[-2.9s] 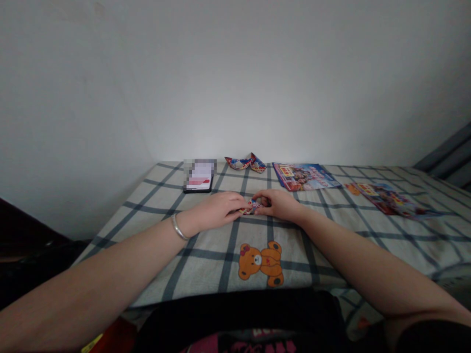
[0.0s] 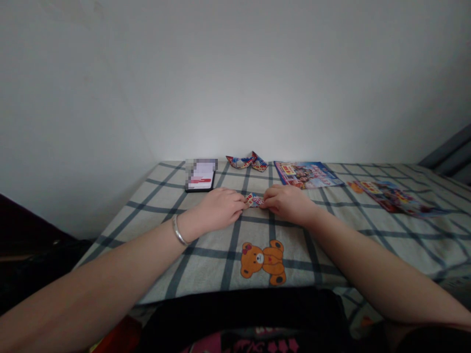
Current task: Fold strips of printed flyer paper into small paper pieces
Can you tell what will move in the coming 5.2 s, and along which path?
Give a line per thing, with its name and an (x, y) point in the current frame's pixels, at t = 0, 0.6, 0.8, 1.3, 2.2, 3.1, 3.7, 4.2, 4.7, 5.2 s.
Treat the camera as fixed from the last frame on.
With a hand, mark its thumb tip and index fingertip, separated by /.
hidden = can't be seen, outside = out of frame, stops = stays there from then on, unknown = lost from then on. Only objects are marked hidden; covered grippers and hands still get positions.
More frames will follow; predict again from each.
left hand: (241, 210)/(246, 209) (241, 211)/(246, 209) (241, 211)/(246, 209) (241, 211)/(246, 209) (241, 208)/(243, 209) (242, 207)/(248, 203) (247, 200)/(250, 198) (247, 203)/(249, 191) (245, 203)/(246, 186) (243, 202)/(254, 194)
right hand: (267, 206)/(262, 210) (273, 206)/(270, 211) (275, 206)/(272, 211) (272, 207)/(269, 211) (270, 209)/(272, 210) (260, 206)/(257, 201) (258, 209)/(256, 207) (256, 209)/(253, 206) (259, 204)/(254, 195) (262, 199)/(253, 195)

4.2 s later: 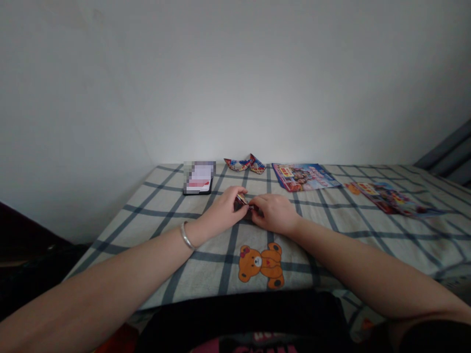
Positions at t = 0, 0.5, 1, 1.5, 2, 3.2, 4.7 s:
left hand: (245, 206)/(247, 193) (243, 205)/(244, 188) (241, 205)/(252, 197) (242, 208)/(256, 206) (240, 210)/(252, 212) (244, 204)/(243, 206) (249, 212)/(245, 209)
right hand: (254, 211)/(251, 208) (257, 207)/(252, 198) (260, 201)/(251, 198) (260, 202)/(252, 201) (254, 208)/(252, 201) (253, 212)/(249, 204) (252, 207)/(257, 211)

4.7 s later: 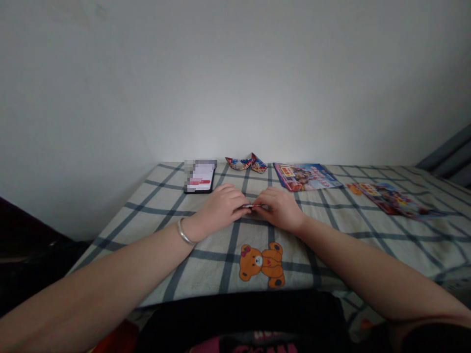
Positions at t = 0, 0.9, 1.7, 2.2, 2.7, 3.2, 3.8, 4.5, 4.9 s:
colorful folded flyer paper: (249, 207) (251, 206) (249, 207) (251, 205) (249, 205) (250, 205) (252, 196) stops
left hand: (251, 211)/(246, 209) (250, 206)/(243, 209) (242, 207)/(240, 209) (252, 209)/(247, 205) (247, 206)/(245, 210) (247, 208)/(247, 211) (244, 202)/(249, 204) (249, 204)/(251, 206) (249, 203)/(249, 205)
right hand: (254, 207)/(258, 210) (254, 207)/(258, 208) (252, 211)/(250, 209) (254, 206)/(255, 209) (250, 211)/(251, 211) (254, 209)/(254, 211) (261, 201)/(258, 200) (253, 202)/(256, 201) (260, 199)/(259, 197)

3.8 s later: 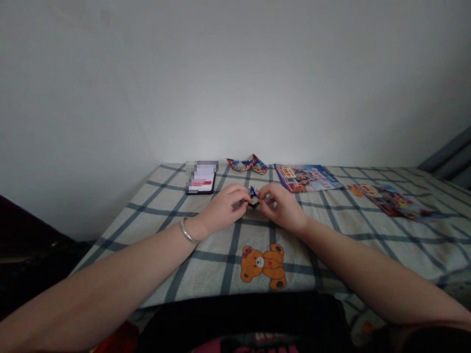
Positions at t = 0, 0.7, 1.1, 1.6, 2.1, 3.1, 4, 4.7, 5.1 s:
left hand: (245, 203)/(250, 205) (250, 205)/(252, 207) (251, 204)/(250, 206) (240, 196)/(246, 193) (236, 192)/(244, 188) (248, 206)/(249, 210) stops
right hand: (262, 202)/(259, 201) (254, 203)/(257, 202) (261, 200)/(260, 199) (266, 195)/(263, 191) (270, 184)/(269, 186) (264, 209)/(256, 208) (259, 207)/(260, 208) (256, 209)/(258, 210) (256, 208)/(254, 211)

